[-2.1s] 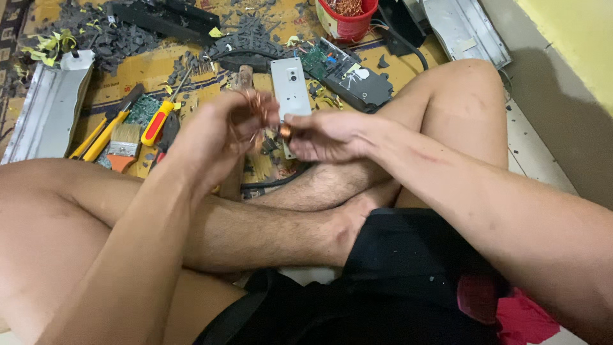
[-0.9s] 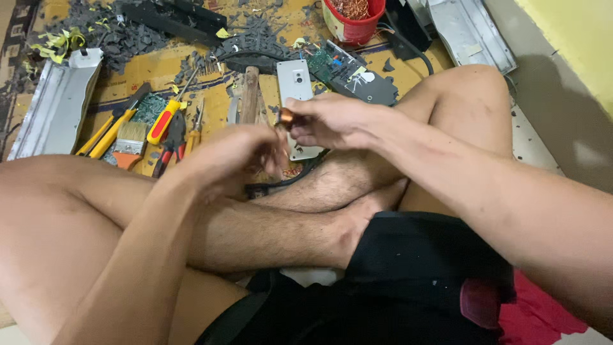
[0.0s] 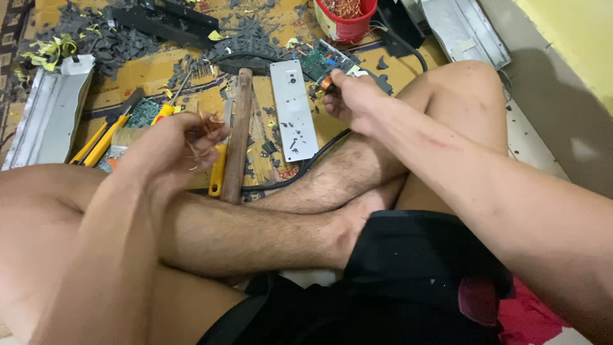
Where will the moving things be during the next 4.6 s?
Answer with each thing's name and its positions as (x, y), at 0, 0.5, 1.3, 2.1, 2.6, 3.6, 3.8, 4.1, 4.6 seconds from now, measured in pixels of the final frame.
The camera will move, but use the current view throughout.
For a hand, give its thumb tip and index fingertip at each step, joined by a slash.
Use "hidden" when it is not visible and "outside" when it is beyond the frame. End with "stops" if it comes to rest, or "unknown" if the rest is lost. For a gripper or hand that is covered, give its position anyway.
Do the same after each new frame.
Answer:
small black inductor with copper winding: (328, 83) (303, 112) hidden hidden (278, 128) (283, 110) (283, 107) (283, 107) (300, 93)
tangled bundle of copper wire: (205, 132) (242, 138) (292, 146) (274, 139) (250, 126) (240, 104) (231, 103) (234, 122) (232, 109)
left hand: (205, 119)/(212, 123) (257, 150)/(264, 154) (295, 135)/(299, 129) (242, 119)/(227, 137) (277, 141)/(266, 135) (266, 119)/(263, 125) (266, 113)/(255, 112) (255, 137)/(251, 136) (255, 116)/(251, 124)
right hand: (334, 70)/(330, 84) (305, 95)/(290, 109) (275, 128)/(279, 127) (278, 130)/(292, 121) (270, 122)/(265, 128) (283, 92)/(286, 108) (288, 94)/(285, 108) (287, 96)/(284, 105) (305, 88)/(295, 92)

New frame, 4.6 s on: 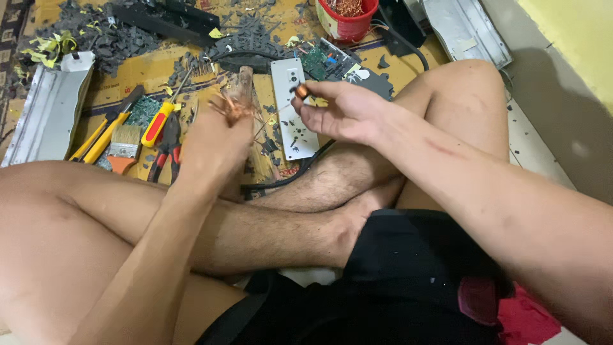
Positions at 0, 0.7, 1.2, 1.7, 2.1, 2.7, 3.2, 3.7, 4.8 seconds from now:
small black inductor with copper winding: (301, 92) (290, 142) (296, 126) (295, 114) (291, 122) (290, 162) (290, 113) (299, 130) (304, 125)
tangled bundle of copper wire: (233, 108) (241, 95) (203, 129) (272, 133) (211, 108) (247, 109) (264, 154) (257, 130) (209, 113)
left hand: (256, 115)/(252, 123) (263, 100)/(264, 109) (195, 108)/(192, 125) (290, 146)/(284, 148) (232, 100)/(247, 95) (243, 119)/(248, 125) (260, 159)/(236, 149) (260, 139)/(263, 147) (209, 111)/(206, 122)
right hand: (306, 87)/(296, 92) (289, 130)/(286, 138) (295, 114)/(282, 124) (298, 105)/(295, 109) (295, 117)/(291, 122) (288, 147)/(287, 147) (302, 114)/(294, 103) (290, 115)/(286, 116) (295, 113)/(294, 119)

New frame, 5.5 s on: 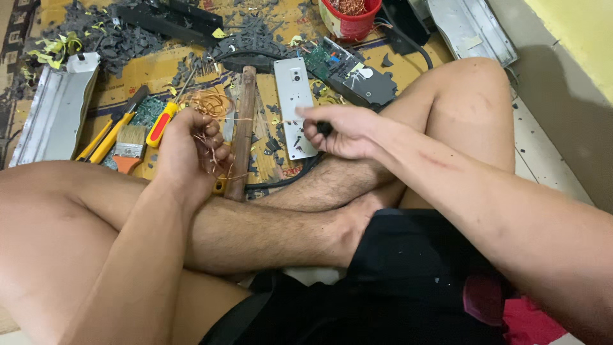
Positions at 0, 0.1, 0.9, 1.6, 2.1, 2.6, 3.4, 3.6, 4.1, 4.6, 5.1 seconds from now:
small black inductor with copper winding: (324, 127) (320, 133) (295, 132) (314, 123) (319, 139) (317, 130) (315, 123) (324, 119) (297, 110) (290, 114) (306, 125)
tangled bundle of copper wire: (208, 120) (199, 120) (174, 140) (153, 131) (118, 121) (65, 102) (288, 110) (296, 113) (280, 133) (268, 127) (278, 135)
left hand: (209, 119)/(207, 133) (199, 116)/(198, 130) (153, 120)/(154, 128) (131, 115)/(129, 118) (99, 104)/(94, 112) (49, 82)/(50, 94) (293, 128)/(283, 123) (316, 135)/(312, 130) (306, 122)/(286, 141) (268, 106)/(262, 120) (280, 120)/(275, 133)
right hand: (306, 114)/(307, 117) (302, 126)/(300, 121) (313, 131)/(303, 120) (309, 114)/(308, 113) (318, 131)/(305, 123) (307, 123)/(299, 119) (316, 103)/(301, 111) (312, 95)/(305, 105) (297, 113)/(302, 102) (293, 114)/(289, 121) (299, 110)/(295, 117)

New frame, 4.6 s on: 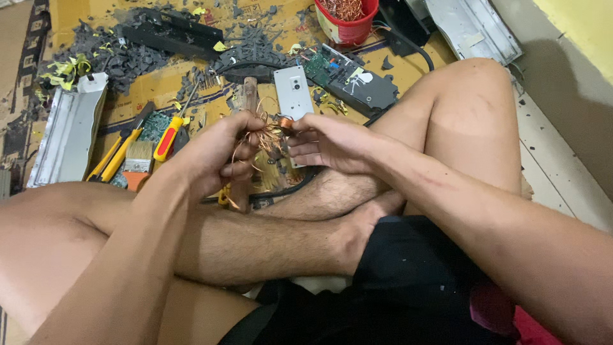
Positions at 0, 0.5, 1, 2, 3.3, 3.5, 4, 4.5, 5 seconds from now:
small black inductor with copper winding: (286, 126) (303, 135) (308, 133) hidden (306, 108) (300, 114) (305, 114) (309, 114) (315, 114)
tangled bundle of copper wire: (264, 141) (274, 149) (251, 137) (223, 109) (128, 124) (123, 125) (177, 63) (75, 115) (142, 127)
left hand: (262, 120)/(257, 135) (275, 134)/(271, 147) (254, 123)/(253, 139) (220, 93)/(220, 109) (119, 112)/(117, 124) (112, 114)/(113, 117) (169, 49)/(172, 60) (65, 92)/(74, 96) (135, 108)/(137, 112)
right hand: (289, 126)/(286, 133) (295, 122)/(292, 128) (296, 127)/(294, 127) (297, 134)/(304, 130) (311, 111)/(312, 112) (323, 104)/(333, 108) (253, 141)/(280, 107) (275, 108)/(302, 110) (313, 102)/(306, 117)

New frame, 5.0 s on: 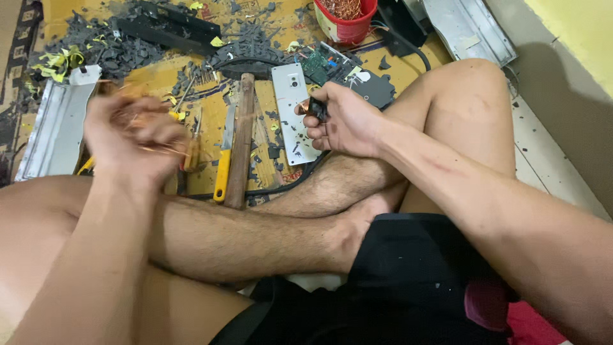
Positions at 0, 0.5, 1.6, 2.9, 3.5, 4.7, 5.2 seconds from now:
small black inductor with copper winding: (314, 108) (316, 118) (311, 129) (306, 109) (319, 94) (301, 120) (314, 102)
tangled bundle of copper wire: (139, 117) (280, 122) (215, 106) (182, 132) (280, 146) (245, 115) (219, 116)
left hand: (132, 98)/(133, 101) (296, 131)/(299, 127) (221, 84)/(226, 100) (154, 102)/(165, 113) (306, 127)/(297, 137) (241, 75)/(241, 92) (208, 80)/(211, 97)
right hand: (313, 96)/(306, 111) (304, 105)/(303, 119) (318, 121)/(288, 123) (310, 97)/(295, 99) (316, 91)/(308, 88) (297, 126)/(284, 126) (316, 92)/(301, 95)

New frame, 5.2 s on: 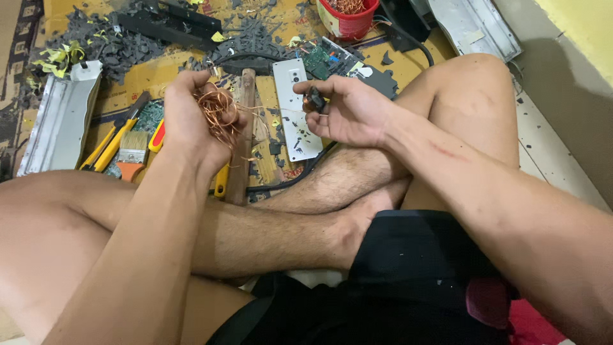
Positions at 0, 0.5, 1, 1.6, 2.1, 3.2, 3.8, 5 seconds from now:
small black inductor with copper winding: (314, 99) (317, 94) (319, 89) (315, 101) (316, 95) (309, 93) (330, 96) (313, 114)
tangled bundle of copper wire: (217, 113) (214, 113) (256, 106) (284, 97) (285, 104) (235, 92) (241, 92) (246, 126)
left hand: (207, 76)/(210, 94) (195, 79)/(201, 96) (268, 111)/(270, 124) (319, 114)/(302, 110) (301, 108)/(294, 111) (257, 102)/(244, 98) (264, 106)/(252, 96) (234, 91)/(246, 105)
right hand: (316, 89)/(301, 92) (316, 84)/(306, 85) (316, 75)/(311, 85) (309, 83)/(309, 100) (313, 81)/(316, 94) (312, 89)/(313, 91) (335, 98)/(319, 83) (306, 103)/(296, 108)

